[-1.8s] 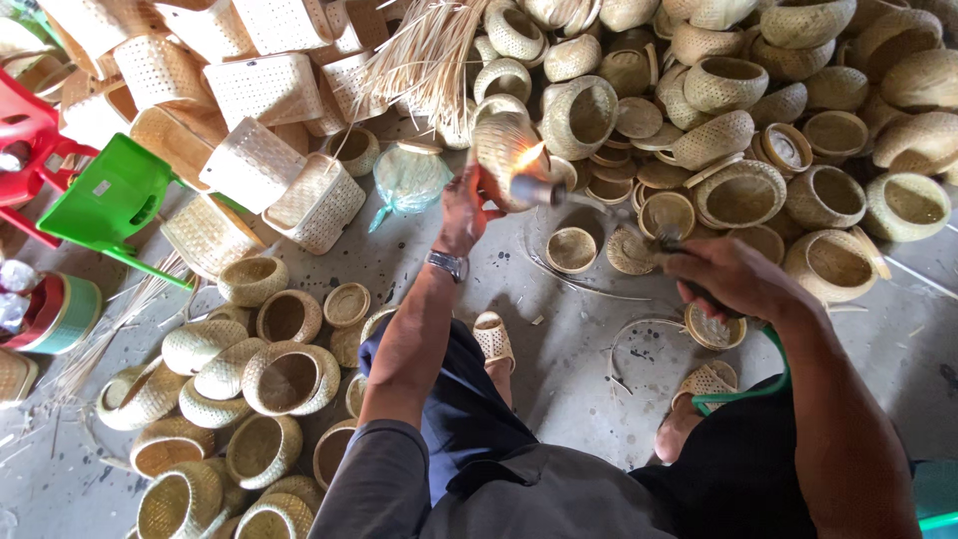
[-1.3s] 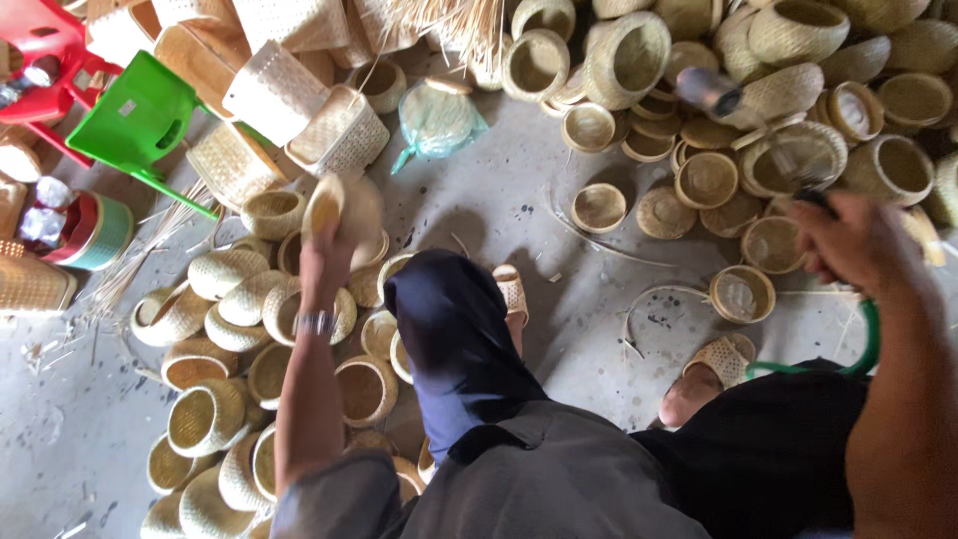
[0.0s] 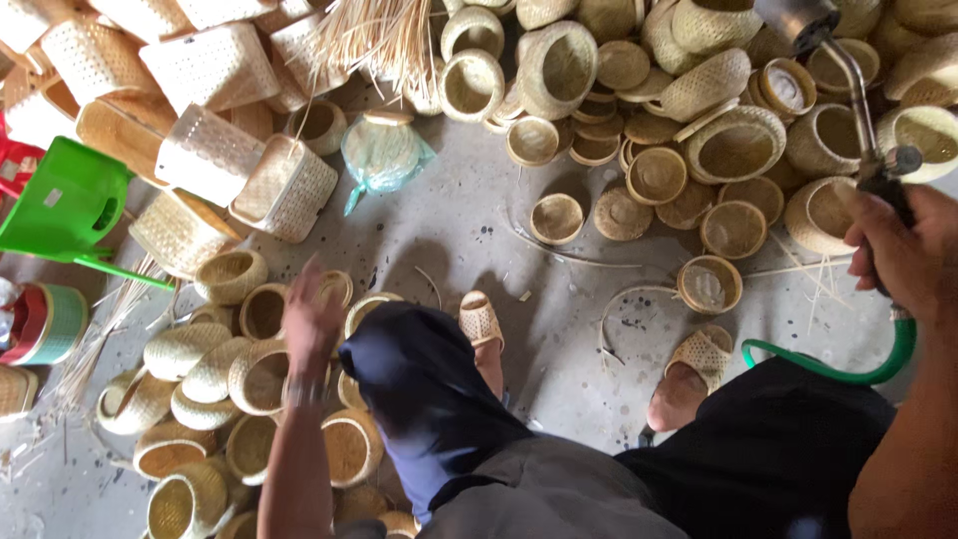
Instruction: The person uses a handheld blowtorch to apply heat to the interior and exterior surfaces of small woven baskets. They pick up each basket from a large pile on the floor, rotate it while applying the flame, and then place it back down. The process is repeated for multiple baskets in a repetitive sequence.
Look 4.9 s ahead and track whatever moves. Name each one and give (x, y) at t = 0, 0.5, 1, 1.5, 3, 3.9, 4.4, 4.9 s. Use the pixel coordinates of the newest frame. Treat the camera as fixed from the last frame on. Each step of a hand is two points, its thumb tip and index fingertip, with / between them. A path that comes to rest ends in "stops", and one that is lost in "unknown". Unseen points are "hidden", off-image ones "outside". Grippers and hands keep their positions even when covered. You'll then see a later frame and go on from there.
blowtorch with green hose: (868, 142) (845, 155) (846, 179) (708, 173) (681, 205) (731, 131) (700, 121) (615, 181)
small round woven basket: (558, 69) (558, 69) (555, 66) (596, 108) (521, 164) (619, 185) (624, 227) (478, 120)
left hand: (345, 290)/(321, 274) (542, 114)/(507, 80) (547, 95)/(512, 91) (570, 158)/(571, 147) (484, 168)/(486, 146) (569, 216)/(572, 185) (563, 189)/(584, 140) (458, 149)/(447, 113)
right hand: (848, 202)/(860, 239) (832, 221)/(847, 244) (827, 246)/(854, 263) (726, 221)/(741, 240) (712, 257)/(727, 291) (676, 195)/(710, 200) (681, 202)/(702, 180) (649, 217)/(665, 247)

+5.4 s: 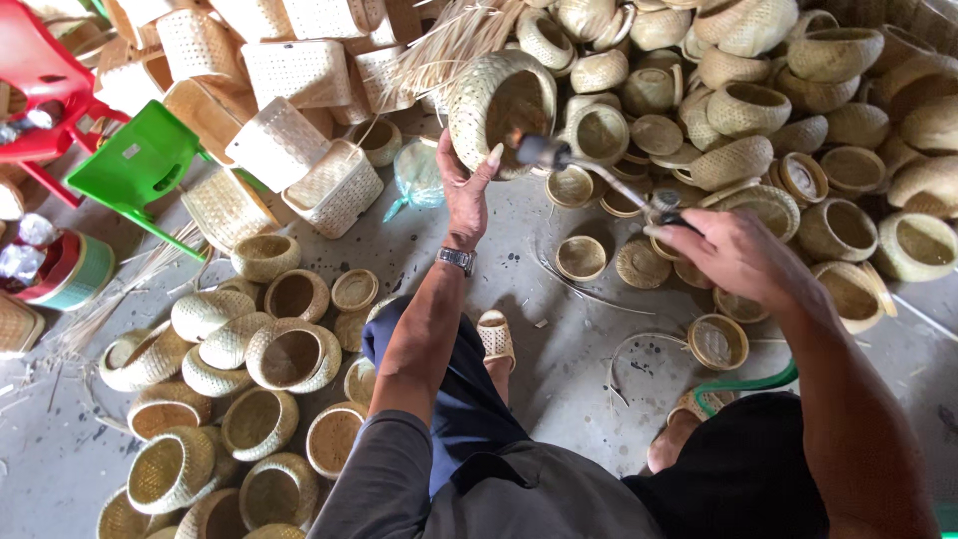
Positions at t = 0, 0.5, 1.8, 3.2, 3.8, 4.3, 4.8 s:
blowtorch with green hose: (636, 201) (664, 171) (714, 143) (648, 213) (623, 220) (643, 223) (660, 223)
small round woven basket: (501, 112) (472, 111) (577, 150) (476, 142) (503, 151) (484, 142) (503, 172)
left hand: (494, 158)/(454, 125) (434, 142)/(436, 129) (563, 213)/(572, 181) (419, 139)/(440, 124) (453, 150)/(466, 153) (429, 145)/(450, 132) (459, 145)/(471, 148)
right hand: (666, 231)/(670, 235) (692, 213)/(698, 226) (718, 190)/(709, 202) (682, 248)/(691, 272) (660, 251)/(672, 274) (679, 253)/(697, 282) (698, 252)/(710, 275)

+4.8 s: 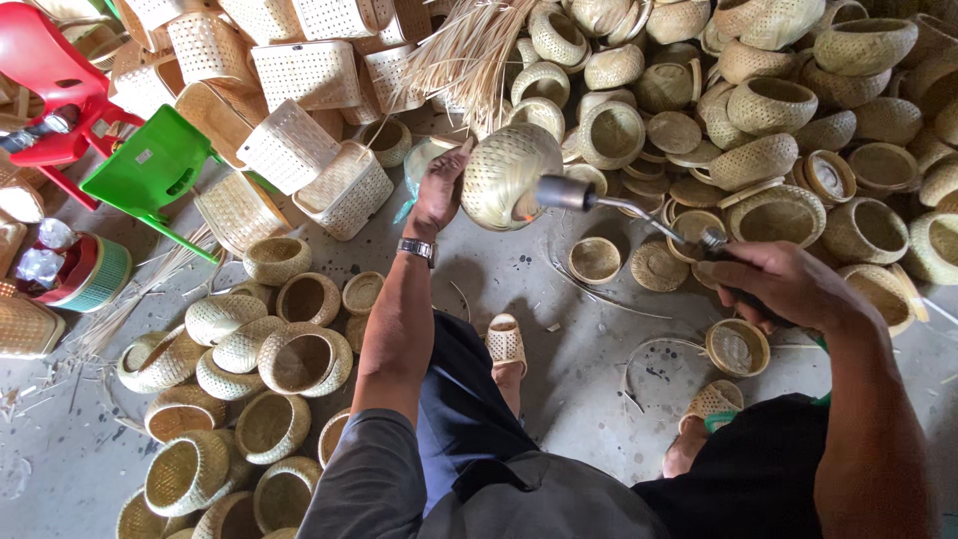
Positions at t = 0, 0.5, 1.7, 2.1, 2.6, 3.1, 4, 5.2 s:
blowtorch with green hose: (671, 232) (664, 227) (838, 207) (850, 213) (867, 225) (854, 235) (713, 237) (658, 233)
small round woven basket: (510, 177) (486, 181) hidden hidden hidden hidden hidden hidden
small round woven basket: (611, 133) (611, 133) (611, 133) (611, 133) (611, 133) (605, 122) (603, 220) (557, 175)
left hand: (465, 149)/(478, 152) (451, 158)/(463, 158) (303, 377)/(263, 354) (496, 221)/(494, 193) (591, 162)/(551, 150) (589, 156)/(558, 155) (584, 261)/(584, 253) (532, 197)/(525, 168)
right hand: (710, 264)/(723, 288) (696, 266)/(714, 289) (831, 247)/(846, 278) (846, 266)/(858, 289) (864, 283)/(872, 299) (849, 290)/(866, 300) (734, 286)/(753, 281) (681, 289)/(696, 292)

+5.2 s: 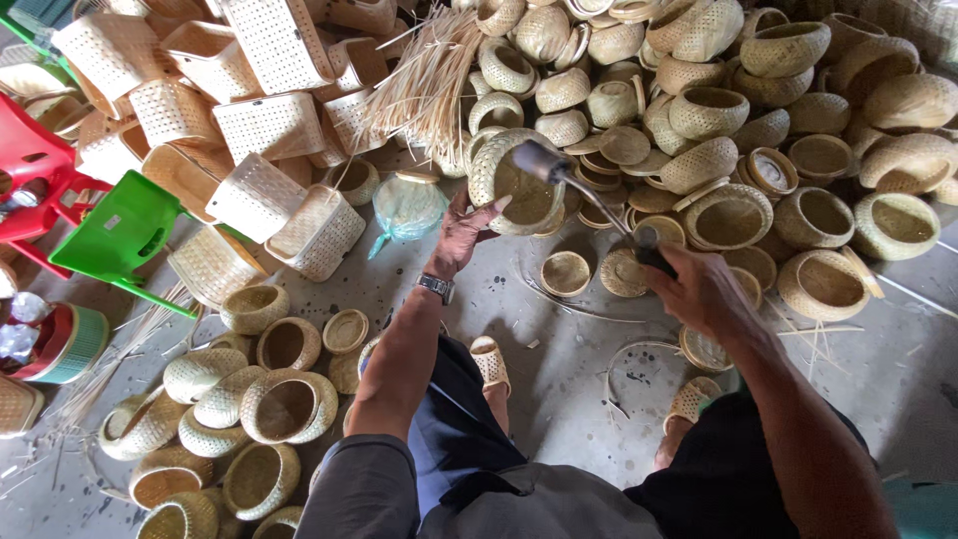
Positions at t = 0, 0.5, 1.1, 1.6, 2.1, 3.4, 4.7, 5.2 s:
blowtorch with green hose: (617, 225) (644, 187) (703, 163) (648, 172) (611, 225) (616, 218) (659, 171) (663, 184)
small round woven basket: (516, 181) (517, 170) (613, 224) (591, 251) (503, 141) (486, 153) (558, 221) (593, 251)
left hand: (501, 205)/(492, 180) (498, 206)/(490, 179) (538, 217)/(548, 189) (541, 242)/(559, 227) (500, 191)/(458, 148) (476, 182)/(446, 153) (502, 199)/(528, 184) (597, 305)/(595, 255)
right hand: (643, 273)/(657, 275) (639, 246)/(651, 259) (663, 227)/(682, 225) (649, 230)/(663, 238) (639, 264)/(653, 293) (639, 260)/(655, 276) (641, 229)/(655, 244) (640, 231)/(658, 245)

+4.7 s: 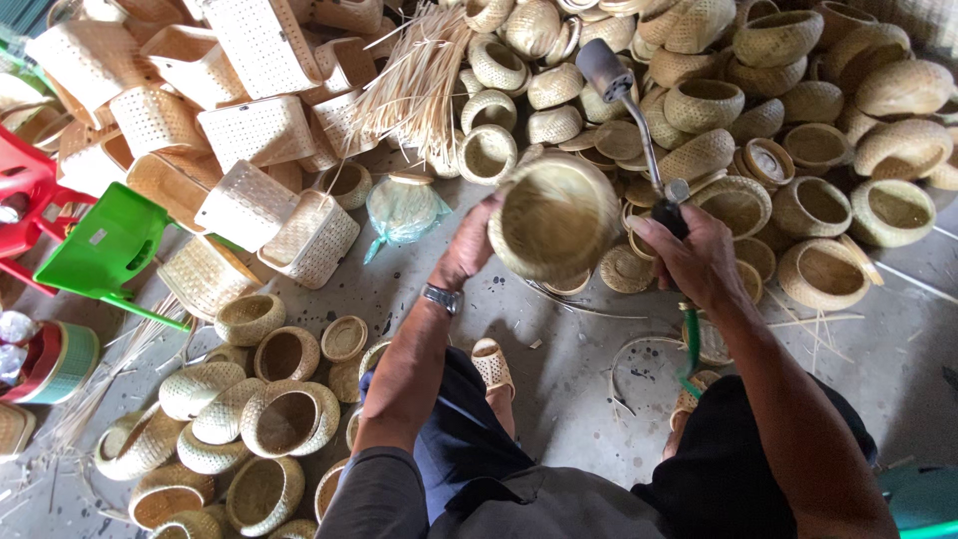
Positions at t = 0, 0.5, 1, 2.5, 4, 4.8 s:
blowtorch with green hose: (653, 165) (657, 178) (644, 200) (628, 237) (633, 230) (638, 229)
small round woven basket: (554, 219) (590, 247) (491, 172) (454, 184) (467, 178) (457, 197)
left hand: (497, 198)/(521, 182) (596, 301)/(592, 252) (477, 195)/(473, 174) (393, 181)/(416, 164) (410, 183)/(427, 167) (425, 189)/(436, 185)
right hand: (637, 224)/(651, 238) (636, 226)/(655, 238) (668, 240)/(676, 270) (669, 265)/(675, 288) stops

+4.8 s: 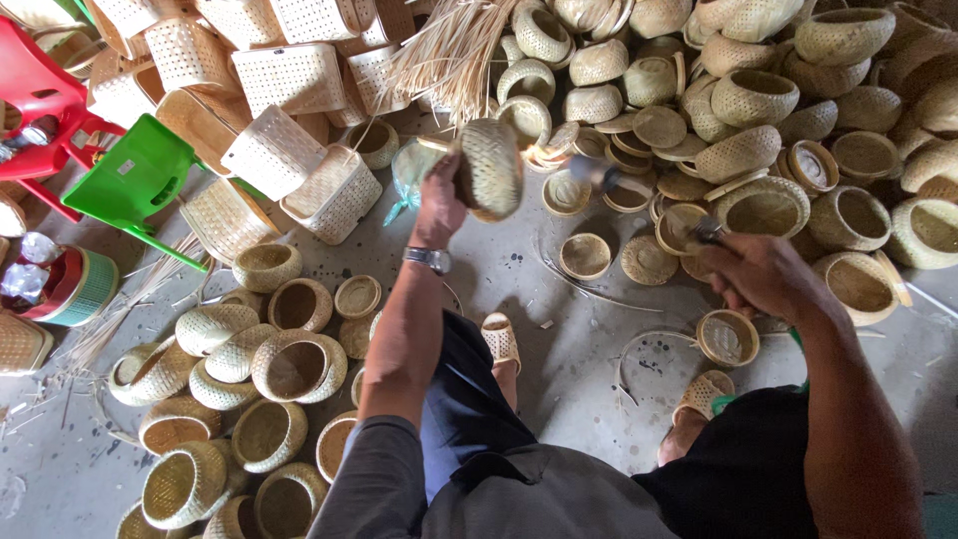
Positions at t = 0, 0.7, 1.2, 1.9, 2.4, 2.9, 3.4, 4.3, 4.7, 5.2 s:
blowtorch with green hose: (674, 217) (799, 196) (842, 198) (949, 226) outside (902, 239) (742, 233) (706, 155) (733, 141) (712, 143)
small round woven basket: (486, 169) (216, 478) hidden hidden hidden hidden hidden hidden hidden hidden
small round woven basket: (737, 154) (737, 154) (737, 154) (737, 154) (730, 142) (623, 284) (619, 210) (607, 201) (643, 206) (639, 215)
left hand: (455, 158)/(466, 156) (257, 442)/(245, 447) (294, 376)/(252, 367) (675, 184)/(670, 148) (713, 172)/(703, 137) (625, 324)/(622, 315) (579, 263)/(590, 249) (618, 267)/(629, 247) (679, 283)/(685, 237) (582, 200)/(602, 189)
right hand: (702, 252)/(710, 277) (802, 238)/(812, 267) (834, 237)/(842, 270) (929, 276)/(925, 303) (951, 323)/(949, 347) (884, 300)/(895, 311) (752, 278)/(770, 291) (676, 223)/(706, 233) (696, 209)/(727, 210) (707, 209)/(725, 218)

